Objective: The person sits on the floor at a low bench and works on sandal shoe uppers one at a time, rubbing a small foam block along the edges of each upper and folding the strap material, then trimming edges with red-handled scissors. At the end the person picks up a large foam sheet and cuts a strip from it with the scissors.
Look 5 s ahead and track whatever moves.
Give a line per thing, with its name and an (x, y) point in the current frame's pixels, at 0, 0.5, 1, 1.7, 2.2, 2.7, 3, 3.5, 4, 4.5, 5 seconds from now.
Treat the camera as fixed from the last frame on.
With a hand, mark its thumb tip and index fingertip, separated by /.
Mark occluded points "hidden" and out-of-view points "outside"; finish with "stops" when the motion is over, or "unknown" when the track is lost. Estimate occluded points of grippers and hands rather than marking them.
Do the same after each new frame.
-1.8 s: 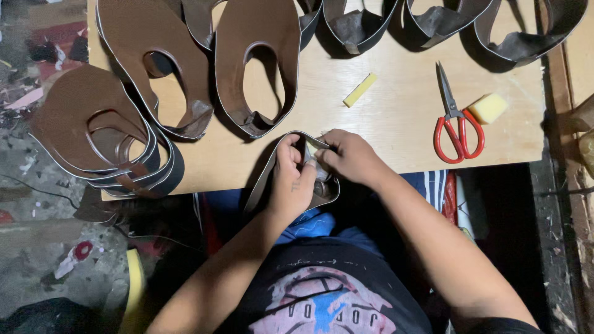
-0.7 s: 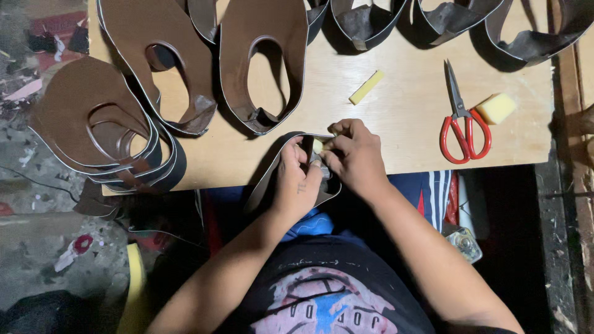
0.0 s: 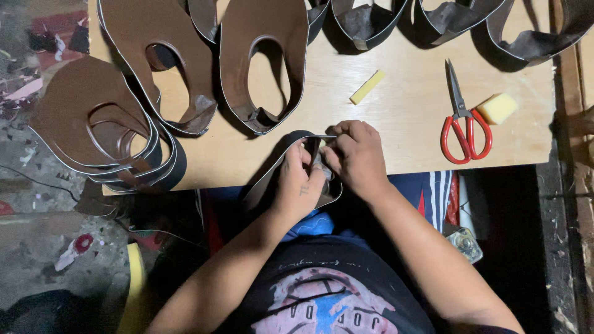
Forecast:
black and brown shoe upper: (268, 180) (267, 178) (271, 176) (270, 242) (283, 248) (295, 244) (295, 251) (296, 252) (282, 251) (278, 255) (301, 247)
small yellow foam strip: (319, 147) (321, 149) (327, 158) (322, 196) hidden hidden hidden hidden hidden hidden hidden
left hand: (317, 167)/(306, 138) (313, 165)/(300, 137) (329, 172)/(317, 134) (310, 185)/(315, 188) (304, 203)/(318, 204) (282, 175)/(300, 186) (282, 183)/(300, 180) (280, 180)/(296, 178) (305, 191)/(306, 181) (320, 216)/(326, 206) (318, 203)/(321, 197)
right hand: (325, 153)/(332, 144) (336, 148)/(338, 138) (331, 142)/(332, 136) (323, 176)/(314, 166) (320, 186)/(327, 183) (321, 210)/(330, 191) (316, 219)/(323, 204) (317, 200)/(330, 197) (321, 199)/(335, 180) (321, 196)/(332, 187) (322, 201)/(324, 191)

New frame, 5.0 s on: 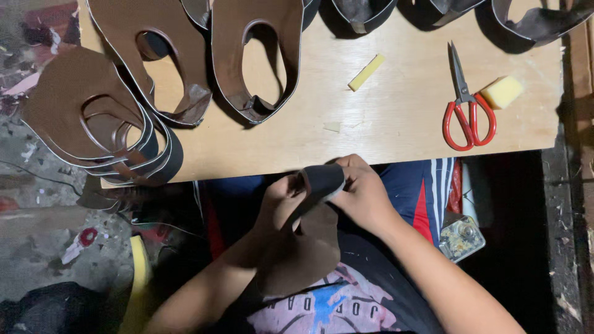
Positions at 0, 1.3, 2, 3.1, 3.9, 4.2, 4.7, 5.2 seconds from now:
black and brown shoe upper: (302, 237) (308, 245) (303, 225) (297, 221) (303, 232) (304, 233) (303, 236) (307, 229)
left hand: (318, 193)/(321, 186) (304, 177)/(304, 170) (295, 144)/(290, 136) (279, 141)/(270, 134) (291, 146)/(287, 145) (296, 153)/(295, 150) (301, 159)/(297, 159) (304, 159)/(307, 155)
right hand: (322, 190)/(324, 180) (339, 174)/(342, 172) (318, 169)/(331, 155) (301, 166)/(311, 153) (311, 179)/(314, 168) (313, 175)/(324, 172) (312, 177)/(322, 172) (325, 170)/(322, 169)

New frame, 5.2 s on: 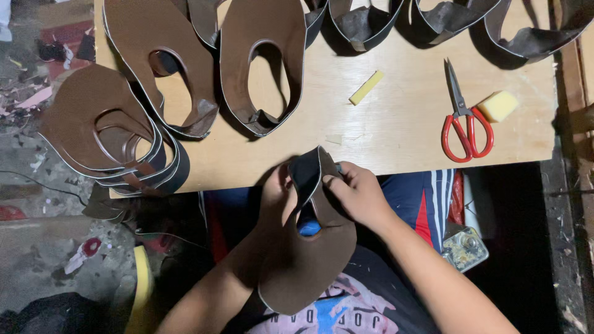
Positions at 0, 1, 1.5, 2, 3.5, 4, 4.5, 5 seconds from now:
black and brown shoe upper: (309, 239) (282, 216) (286, 214) (291, 236) (310, 248) (302, 188) (390, 147) (391, 149)
left hand: (307, 170)/(309, 166) (318, 180)/(322, 163) (320, 184)/(324, 168) (320, 187)/(318, 166) (314, 182)/(324, 180) (309, 180)/(315, 166) (324, 162)/(311, 141) (319, 162)/(301, 129)
right hand: (327, 181)/(324, 180) (330, 181)/(334, 166) (325, 187)/(335, 176) (325, 187)/(331, 179) (329, 186)/(343, 191) (348, 169)/(347, 164) (358, 155)/(358, 149) (349, 177)/(346, 164)

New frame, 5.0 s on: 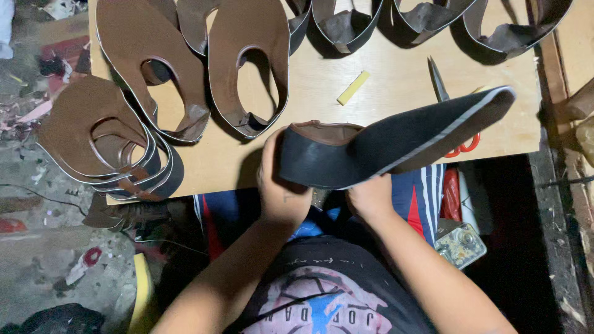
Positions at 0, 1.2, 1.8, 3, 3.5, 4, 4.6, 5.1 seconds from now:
black and brown shoe upper: (381, 147) (368, 158) (311, 264) (313, 273) (320, 267) (310, 253) (279, 220) (325, 270)
left hand: (309, 161)/(290, 130) (320, 174)/(305, 143) (303, 198)/(302, 174) (311, 201)/(306, 196) (311, 210)/(311, 201) (304, 199)/(315, 188) (318, 205)/(322, 192) (315, 202)/(301, 191)
right hand: (342, 176)/(339, 163) (337, 141)/(353, 126) (320, 199)/(327, 177) (329, 211)/(343, 205) (332, 218)/(337, 213) (331, 202)/(334, 201) (328, 195)/(326, 187) (327, 208)/(329, 204)

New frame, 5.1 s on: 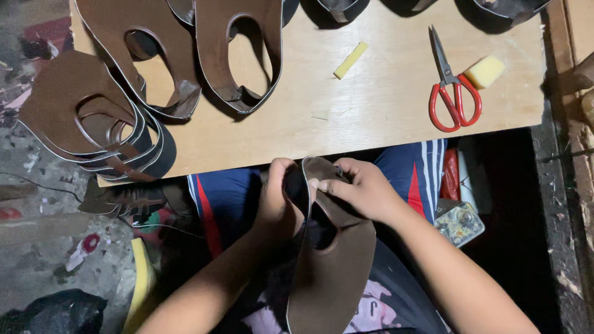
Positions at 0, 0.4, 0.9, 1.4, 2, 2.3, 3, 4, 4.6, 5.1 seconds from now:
black and brown shoe upper: (323, 249) (325, 247) (323, 252) (326, 244) (327, 177) (341, 163) (344, 89) (256, 148) (281, 177) (336, 236)
left hand: (312, 180)/(298, 170) (310, 181)/(301, 170) (313, 185)/(305, 169) (308, 181)/(307, 169) (327, 125)/(348, 120) (341, 167)/(365, 130) (327, 181)/(331, 169) (305, 149)/(308, 133) (317, 172)/(322, 156) (309, 184)/(311, 170)
right hand: (325, 187)/(326, 183) (324, 183)/(330, 177) (321, 192)/(330, 188) (328, 179)/(329, 172) (368, 131)/(372, 112) (378, 132)/(371, 114) (378, 143)/(395, 101) (351, 190)/(332, 170) (332, 158)/(332, 148) (325, 179)/(324, 173)

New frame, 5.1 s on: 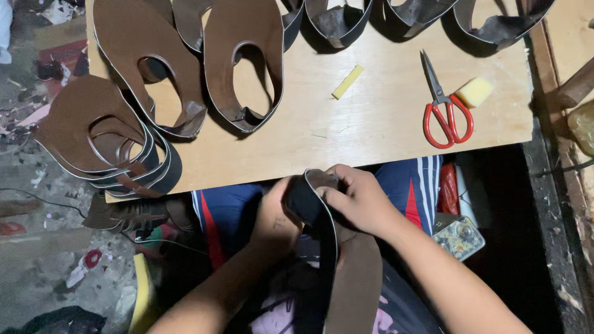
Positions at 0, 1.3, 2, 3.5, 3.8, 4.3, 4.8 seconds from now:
black and brown shoe upper: (336, 250) (318, 255) (395, 107) (383, 156) (369, 135) (377, 145) (368, 167)
left hand: (309, 199)/(312, 185) (311, 196)/(313, 202) (326, 195)/(331, 167) (350, 168)/(349, 152) (324, 163)/(320, 134) (315, 174)/(302, 133) (313, 179)/(302, 145)
right hand: (325, 194)/(324, 188) (328, 212)/(329, 208) (373, 167)/(373, 156) (353, 146)/(355, 140) (357, 136)/(355, 132) (337, 160)/(340, 147) (334, 159)/(338, 149)

